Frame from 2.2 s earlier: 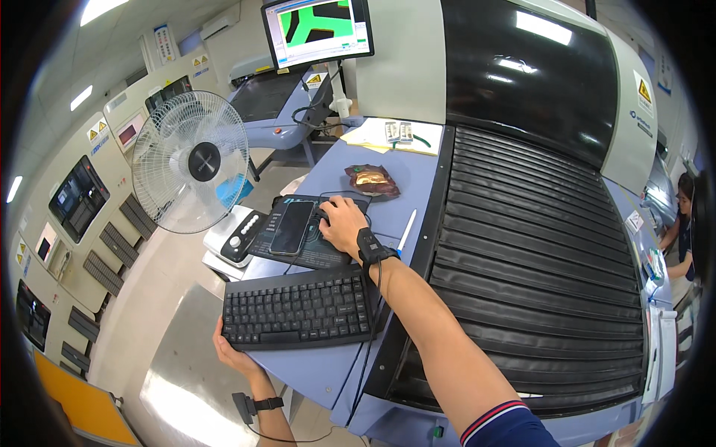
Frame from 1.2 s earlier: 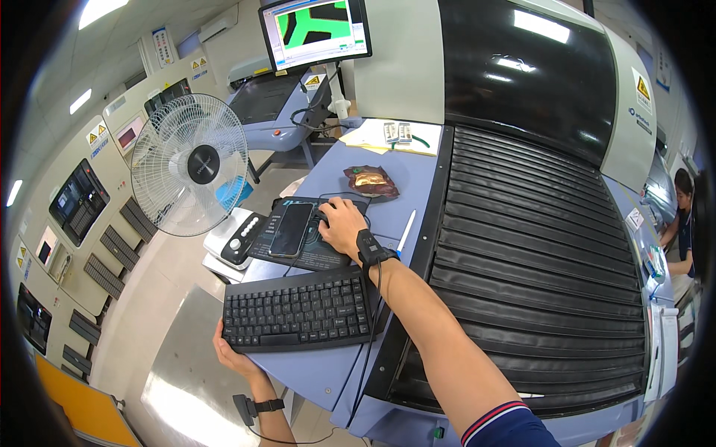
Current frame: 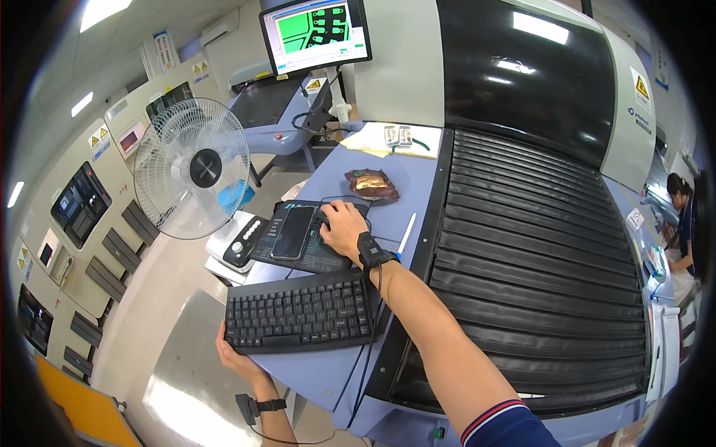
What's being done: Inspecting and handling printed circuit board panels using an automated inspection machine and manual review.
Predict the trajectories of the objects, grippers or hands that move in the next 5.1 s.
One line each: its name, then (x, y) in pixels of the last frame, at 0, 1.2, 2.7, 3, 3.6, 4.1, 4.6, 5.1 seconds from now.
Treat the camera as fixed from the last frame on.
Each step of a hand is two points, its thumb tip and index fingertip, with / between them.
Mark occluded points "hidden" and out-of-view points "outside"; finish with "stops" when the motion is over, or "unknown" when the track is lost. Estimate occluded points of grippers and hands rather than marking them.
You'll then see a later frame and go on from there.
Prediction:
left hand: (219, 342)/(224, 323) (218, 343)/(225, 323) (215, 332)/(215, 316) (228, 337)/(220, 325) (309, 441)/(311, 436) outside unknown
right hand: (323, 226)/(325, 211) (322, 229)/(320, 215) (398, 406)/(390, 406) (334, 349)/(326, 341) (236, 382)/(228, 361) (373, 366)/(369, 329) (511, 283)/(526, 264) (600, 261)/(615, 236)

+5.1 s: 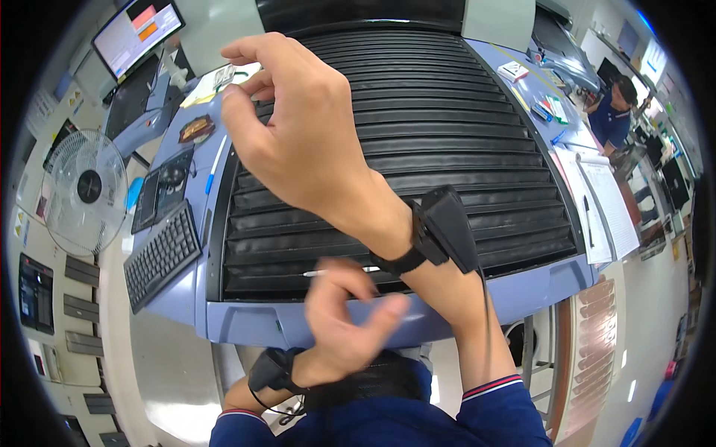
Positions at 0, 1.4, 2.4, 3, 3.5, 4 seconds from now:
left hand: (400, 304)/(373, 283) (171, 329)/(181, 316) unknown
right hand: (236, 91)/(236, 59) (229, 178)/(226, 173) (222, 195)/(225, 191) (223, 187)/(217, 181) (240, 181)/(239, 176) (241, 178)/(240, 173)

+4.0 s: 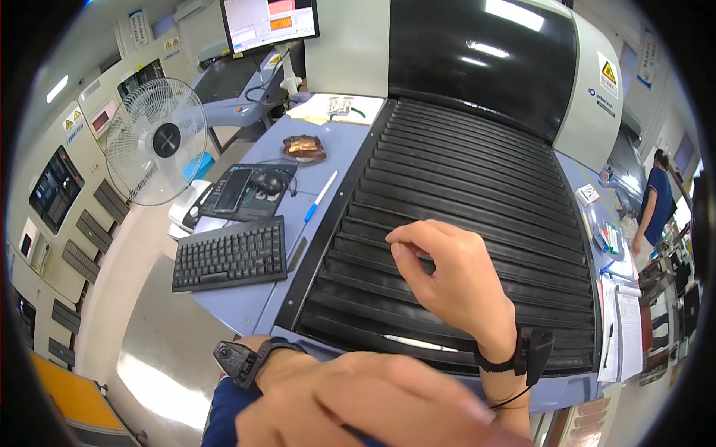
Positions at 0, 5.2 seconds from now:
left hand: outside (155, 302)/(119, 157)
right hand: (401, 251)/(402, 246) (455, 321)/(444, 327)

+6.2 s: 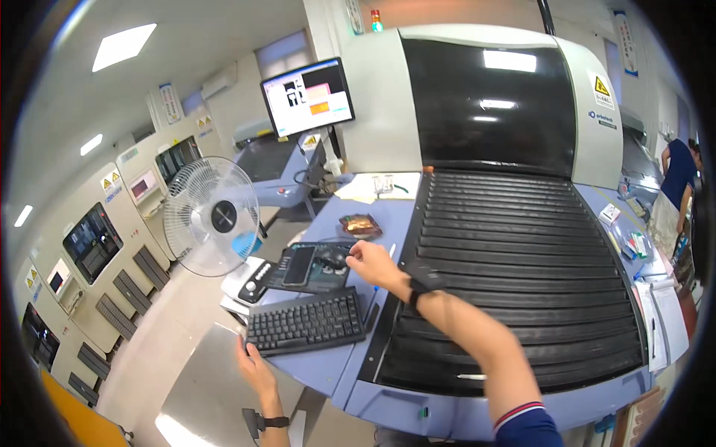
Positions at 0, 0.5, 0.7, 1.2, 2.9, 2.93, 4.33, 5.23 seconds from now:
left hand: (247, 344)/(241, 336) (243, 356)/(233, 344) (237, 358)/(230, 344) (232, 361)/(235, 345) stops
right hand: (348, 259)/(353, 253) (312, 271)/(315, 250) (317, 268)/(315, 253) stops

